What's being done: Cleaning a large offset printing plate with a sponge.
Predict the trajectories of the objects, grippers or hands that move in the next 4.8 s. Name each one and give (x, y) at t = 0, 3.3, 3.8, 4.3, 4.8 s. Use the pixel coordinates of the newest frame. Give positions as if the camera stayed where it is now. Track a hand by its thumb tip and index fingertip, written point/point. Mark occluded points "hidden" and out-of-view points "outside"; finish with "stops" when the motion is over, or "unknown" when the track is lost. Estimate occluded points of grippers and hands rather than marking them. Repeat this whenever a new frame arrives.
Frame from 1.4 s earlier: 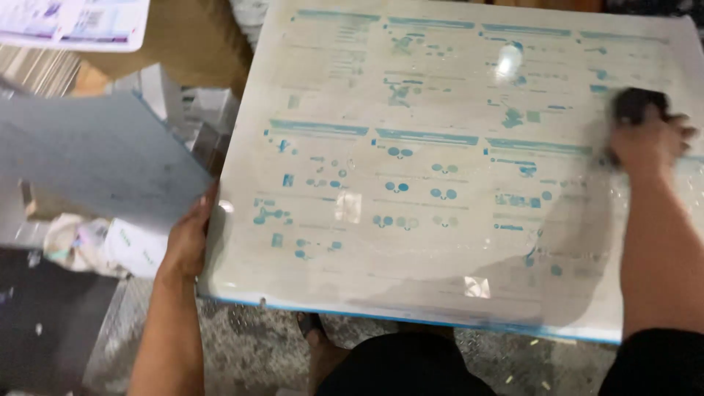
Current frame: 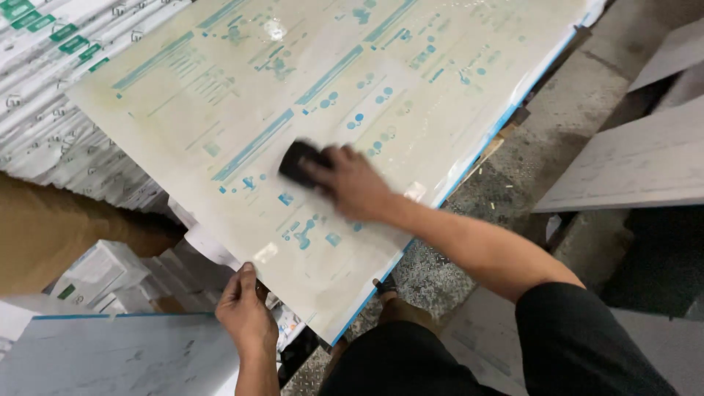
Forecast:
black sponge: (305, 165) (359, 76) (320, 191) (435, 98) (495, 114)
large white printing plate with cyan artwork: (295, 110) hidden (294, 101) (309, 94) (308, 107)
right hand: (322, 195)/(305, 165) (380, 95)/(357, 70) (350, 198)/(325, 180) (441, 133)/(439, 103) (491, 143)/(488, 116)

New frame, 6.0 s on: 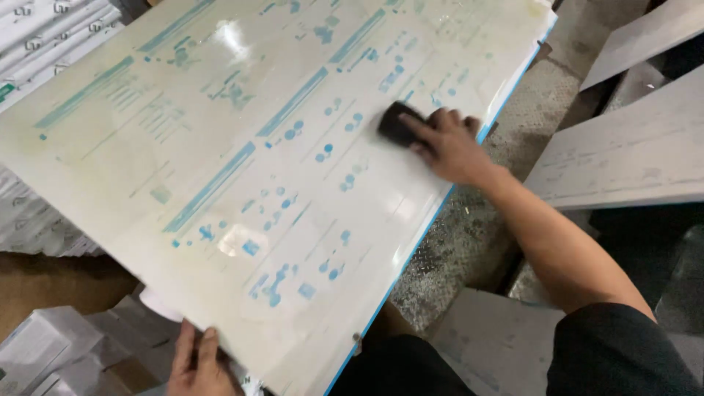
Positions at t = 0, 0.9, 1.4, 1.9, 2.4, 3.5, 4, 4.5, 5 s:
black sponge: (400, 124) (283, 34) (52, 163) (139, 252) (198, 269) (212, 250) (126, 154) (173, 144) (116, 257)
large white printing plate with cyan artwork: (257, 141) (338, 103) (318, 86) (305, 90) (300, 90) (318, 95) (311, 91) (291, 108) (238, 127)
left hand: (214, 331)/(195, 312) (207, 366)/(186, 357) (198, 360)/(173, 346) (193, 352)/(168, 339) (191, 349)/(165, 336) (185, 348)/(167, 333) (184, 345)/(163, 332) (184, 332)/(167, 315) (170, 332)/(152, 312)
right hand: (413, 157)/(401, 124) (299, 52)/(285, 30) (85, 158)/(56, 147) (160, 231)/(127, 240) (213, 242)/(187, 256) (251, 235)/(218, 238) (167, 167)/(136, 153) (194, 163)/(168, 143) (148, 277)/(118, 254)

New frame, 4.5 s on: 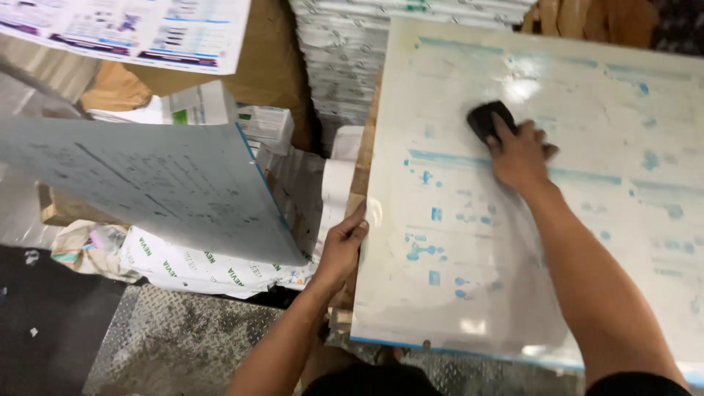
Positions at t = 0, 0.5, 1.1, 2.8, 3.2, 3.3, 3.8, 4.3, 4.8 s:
black sponge: (491, 122) (396, 146) (566, 311) (525, 215) (688, 152) (558, 112) (648, 87) (509, 51) (399, 33)
large white printing plate with cyan artwork: (621, 187) (568, 161) (498, 175) hidden (641, 205) (645, 192) (626, 179) (634, 179) (632, 167)
left hand: (366, 221)/(366, 202) (355, 211)/(357, 190) (358, 229)/(361, 206) unknown
right hand: (486, 145)/(487, 119) (394, 174)/(398, 145) (551, 338)/(568, 310) (550, 241)/(553, 205) (649, 159)/(675, 141) (548, 145)/(555, 125) (608, 92)/(636, 82) (510, 61)/(516, 44) (406, 49)/(403, 27)

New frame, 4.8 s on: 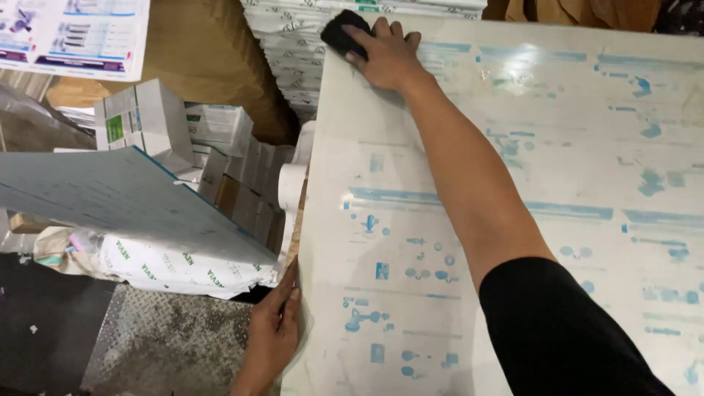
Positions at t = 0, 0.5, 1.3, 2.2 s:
black sponge: (347, 34) (322, 158) (315, 174) (313, 267)
large white printing plate with cyan artwork: (616, 218) (560, 216) (568, 236) (609, 243)
left hand: (296, 290)/(295, 262) (258, 392)/(275, 367) outside outside
right hand: (356, 54)/(352, 27) (344, 184)/(317, 161) (344, 193)/(318, 182) (344, 294)/(314, 269)

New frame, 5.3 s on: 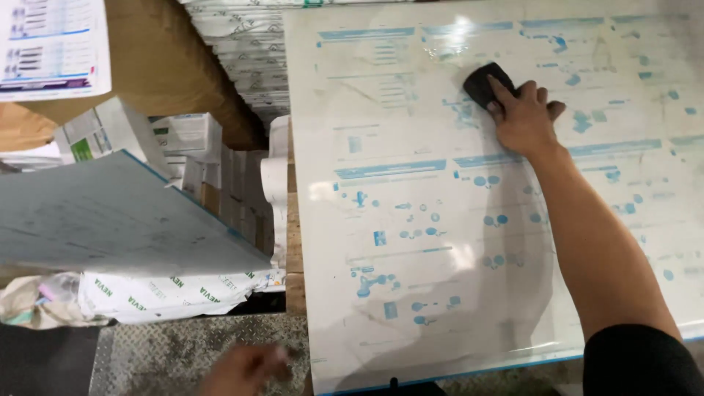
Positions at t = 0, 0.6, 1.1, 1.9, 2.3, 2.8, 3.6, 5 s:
black sponge: (488, 86) (400, 102) (418, 24) (348, 3) outside (474, 9) (430, 242) (460, 258)
large white printing plate with cyan artwork: (561, 158) (563, 140) (558, 157) (543, 137) (558, 148) (569, 162) (588, 159) (592, 153)
left hand: (284, 344)/(291, 362) (301, 179)/(293, 157) (298, 191)/(290, 169) (303, 186)/(295, 164) (298, 190)/(291, 165) (289, 204)/(289, 181) (314, 198)/(318, 186) (322, 200)/(328, 197)
right hand: (494, 107)/(493, 79) (410, 132)/(404, 100) (410, 43)/(422, 22) (345, 17)/outside (435, 12)/outside (475, 32)/(483, 4) (434, 277)/(426, 240) (464, 290)/(455, 252)

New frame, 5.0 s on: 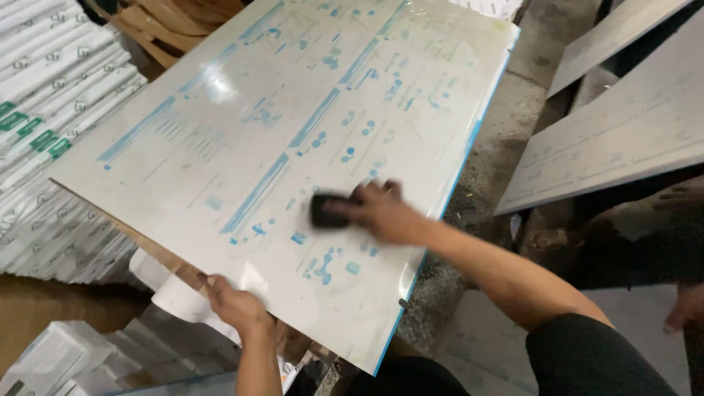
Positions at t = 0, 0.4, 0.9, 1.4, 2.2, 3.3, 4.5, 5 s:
black sponge: (332, 210) (346, 142) (347, 203) (281, 302) (230, 377) (459, 266) (392, 221) (462, 52)
large white printing plate with cyan artwork: (340, 88) (356, 101) (326, 115) (323, 122) (316, 123) (347, 100) (352, 77) hidden
left hand: (211, 278)/(217, 272) (215, 279)/(218, 269) (206, 283)/(199, 277) (201, 284)/(193, 278) (201, 281)/(198, 273) (190, 275)/(191, 261) (222, 262)/(227, 253) unknown
right hand: (355, 224)/(325, 210) (359, 169)/(346, 139) (354, 222)/(354, 191) (283, 329)/(298, 272) outside/(252, 341) (485, 285)/(464, 260) (409, 238)/(394, 212) (468, 69)/(464, 49)

